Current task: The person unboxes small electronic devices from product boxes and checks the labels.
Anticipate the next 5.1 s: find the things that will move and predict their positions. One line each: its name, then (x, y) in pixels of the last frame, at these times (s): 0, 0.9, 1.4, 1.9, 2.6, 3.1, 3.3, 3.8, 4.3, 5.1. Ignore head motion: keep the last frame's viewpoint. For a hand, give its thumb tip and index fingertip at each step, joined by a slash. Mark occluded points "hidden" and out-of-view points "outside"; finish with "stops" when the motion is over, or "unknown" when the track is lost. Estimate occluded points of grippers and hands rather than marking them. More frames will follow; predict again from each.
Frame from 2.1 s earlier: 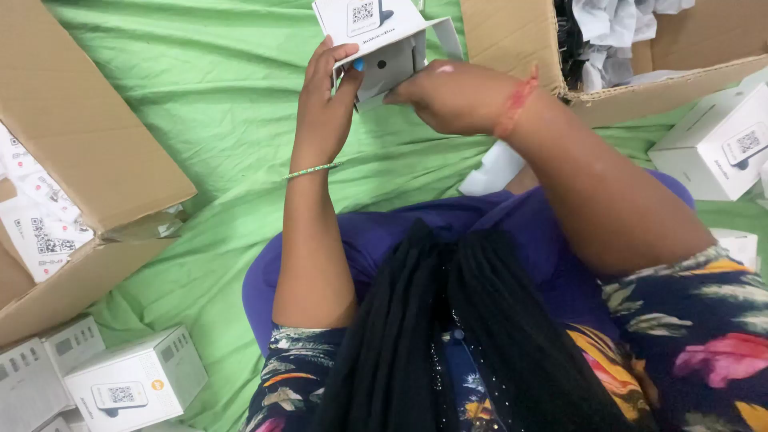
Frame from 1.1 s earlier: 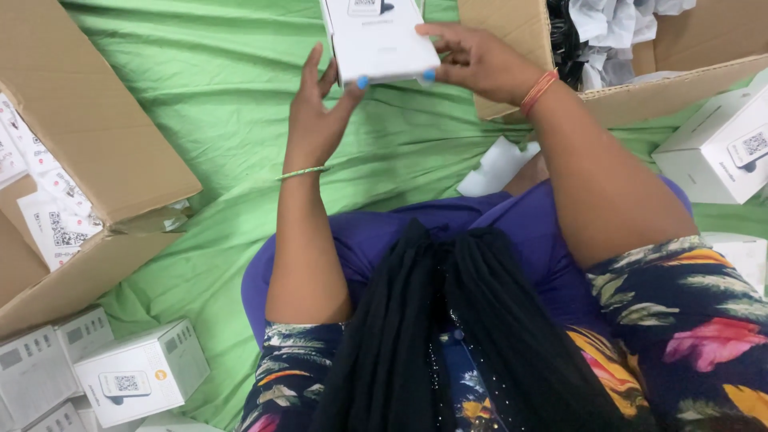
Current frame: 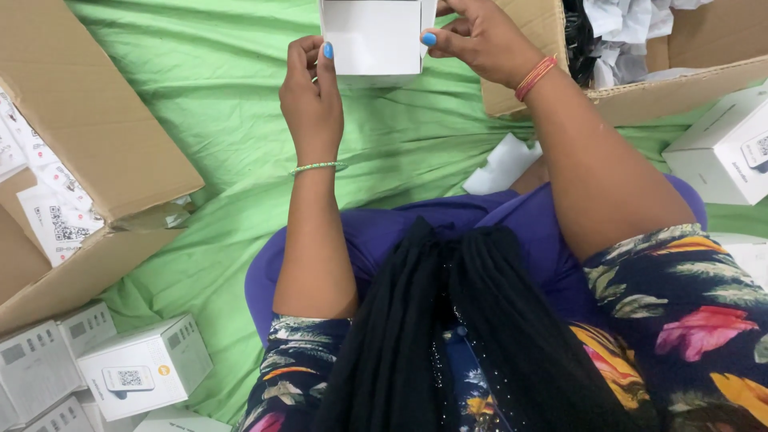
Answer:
white JioVoiceBox product box: (374, 38) (359, 52) (362, 58) outside hidden hidden hidden hidden hidden hidden
white JioVoiceBox product box: (144, 366) (144, 366) (144, 366) (144, 366) (144, 366) (144, 366) (144, 366) (144, 366) (147, 338) (158, 159)
left hand: (325, 47)/(322, 43) (340, 66)/(313, 52) (333, 77)/(325, 91) (380, 32)/outside outside outside outside (9, 353)/outside (186, 352)/(197, 354) (93, 188)/(30, 156)
right hand: (427, 37)/(419, 12) (396, 50)/(407, 6) (399, 87)/(416, 51) outside outside outside outside (109, 308)/(78, 277) (222, 335)/(185, 297) (219, 134)/(226, 38)

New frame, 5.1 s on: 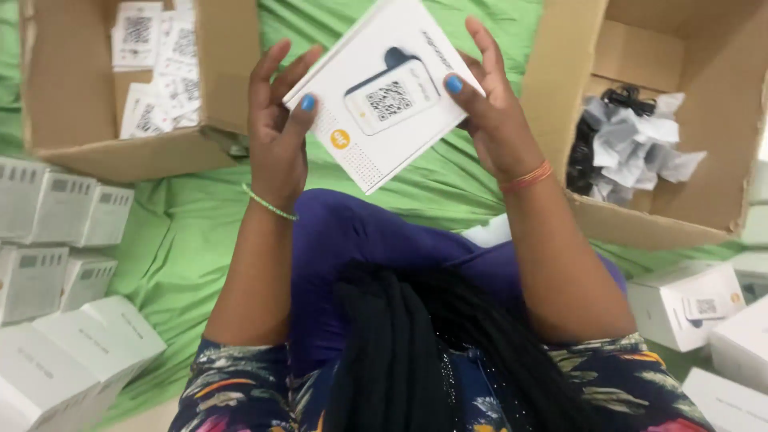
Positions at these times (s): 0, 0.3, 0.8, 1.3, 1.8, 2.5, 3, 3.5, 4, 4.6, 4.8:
white JioVoiceBox product box: (384, 96) (449, 74) (441, 99) (450, 98) (457, 102) (459, 92) (459, 91) (465, 98) (466, 111) (488, 119) (450, 119)
black cable with wrapped adapter: hidden hidden hidden hidden hidden hidden hidden (459, 144) (640, 86) (693, 147) (693, 147)
left hand: (301, 99)/(269, 55) (399, 98)/(377, 63) (419, 157)/(445, 118) (434, 137)/(440, 110) (427, 101)/(423, 83) (441, 111)/(431, 76) (438, 111)/(429, 76) (439, 122)/(431, 79) (435, 141)/(452, 120) (492, 124)/(491, 89) (409, 153)/(391, 128)
right hand: (440, 96)/(458, 36) (487, 99)/(475, 92) (470, 133)/(462, 139) (477, 138)/(464, 129) (465, 162)/(451, 120) (434, 126)/(436, 99) (440, 130)/(437, 109) (479, 156)/(474, 129) (663, 88)/(671, 77) (587, 90)/(601, 56) (486, 155)/(505, 102)

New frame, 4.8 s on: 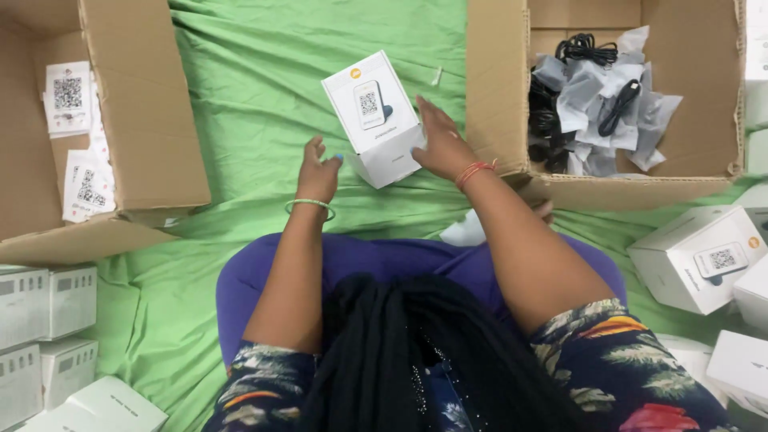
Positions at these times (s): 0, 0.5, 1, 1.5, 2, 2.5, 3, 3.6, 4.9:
white JioVoiceBox product box: (373, 118) (379, 123) (378, 125) (379, 127) (387, 130) (375, 117) (380, 134) (515, 34) (759, 101)
left hand: (342, 157)/(322, 134) (332, 115)/(334, 105) (331, 118)/(338, 133) (333, 120)/(341, 130) (356, 131)/(341, 119) (335, 126)/(337, 136) (352, 135)/(343, 140) (474, 104)/(454, 77) (694, 144)/(656, 113)
right hand: (414, 148)/(421, 92) (423, 107)/(416, 117) (425, 104)/(426, 123) (422, 110)/(428, 92) (416, 138)/(415, 108) (410, 148)/(416, 112) (407, 149)/(420, 141) (573, 76)/(602, 36) (720, 140)/outside

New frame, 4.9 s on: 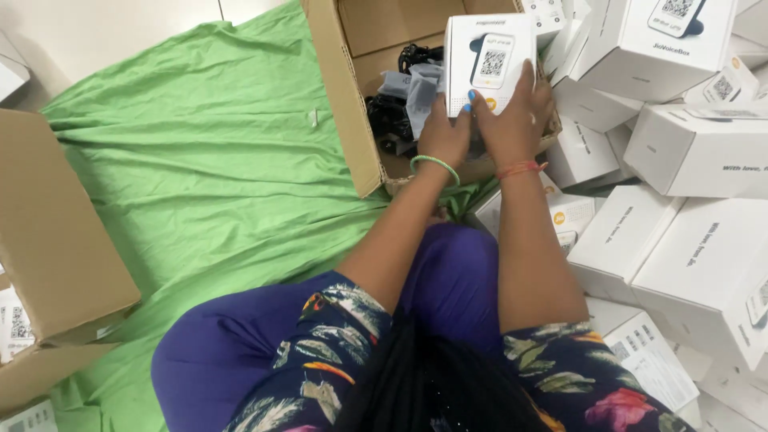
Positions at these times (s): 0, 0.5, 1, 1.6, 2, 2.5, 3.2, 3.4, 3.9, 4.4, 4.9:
white JioVoiceBox product box: hidden hidden outside outside outside (202, 158) (286, 185) (295, 201) (268, 161) (264, 158) (256, 161)
left hand: (467, 108)/(442, 92) (704, 153)/(703, 123) (170, 151)/(131, 131) outside outside (140, 193)/(138, 167) (261, 219)/(250, 170) (261, 207)/(243, 171) (268, 202)/(227, 159) (282, 210)/(234, 163) (259, 199)/(221, 163)

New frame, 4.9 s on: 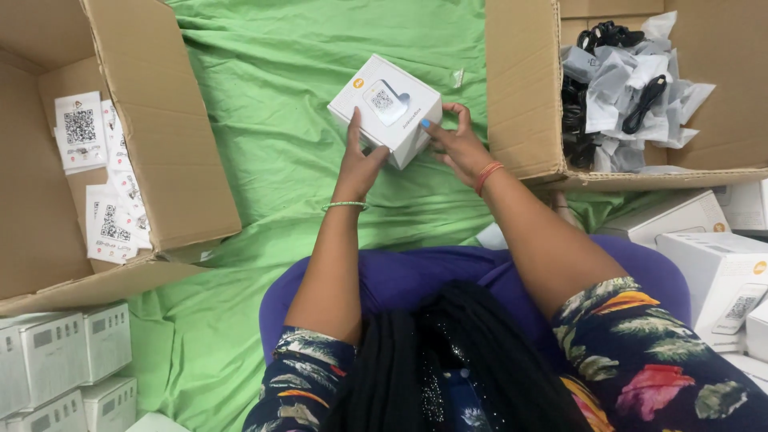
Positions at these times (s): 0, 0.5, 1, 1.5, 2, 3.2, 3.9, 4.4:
white JioVoiceBox product box: (386, 110) (398, 111) (392, 91) (390, 95) (386, 98) (402, 95) (388, 111) (383, 110)
black cable with wrapped adapter: hidden hidden hidden hidden hidden hidden (486, 67) (607, 28)
left hand: (388, 153)/(354, 106) (392, 173)/(380, 105) (399, 142)/(393, 110) (370, 100)/(362, 89) (363, 90)/(369, 90) (385, 110)/(381, 88) (357, 135)/(381, 103) (532, 107)/(539, 58)
right hand: (425, 126)/(441, 109) (425, 114)/(452, 119) (445, 97)/(434, 93) (426, 141)/(400, 110) (422, 147)/(398, 108) (383, 114)/(387, 99) (484, 62)/(484, 58) (626, 24)/(563, 22)

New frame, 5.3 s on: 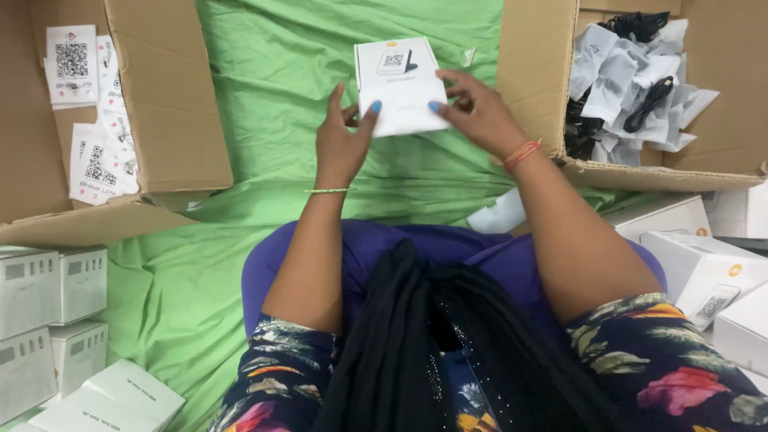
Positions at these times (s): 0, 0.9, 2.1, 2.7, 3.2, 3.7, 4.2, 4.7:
white JioVoiceBox product box: (400, 86) (405, 94) (409, 95) (409, 91) (399, 91) (687, 22) hidden hidden
left hand: (377, 111)/(338, 82) (364, 99)/(359, 85) (385, 108)/(347, 64) (376, 115)/(363, 89) (382, 115)/(370, 99) (608, 25)/outside outside (632, 72)/(636, 29)
right hand: (436, 110)/(439, 74) (445, 76)/(455, 30) (440, 123)/(436, 56) (450, 118)/(436, 80) (424, 141)/(436, 77) (723, 24)/outside outside (664, 40)/(707, 3)

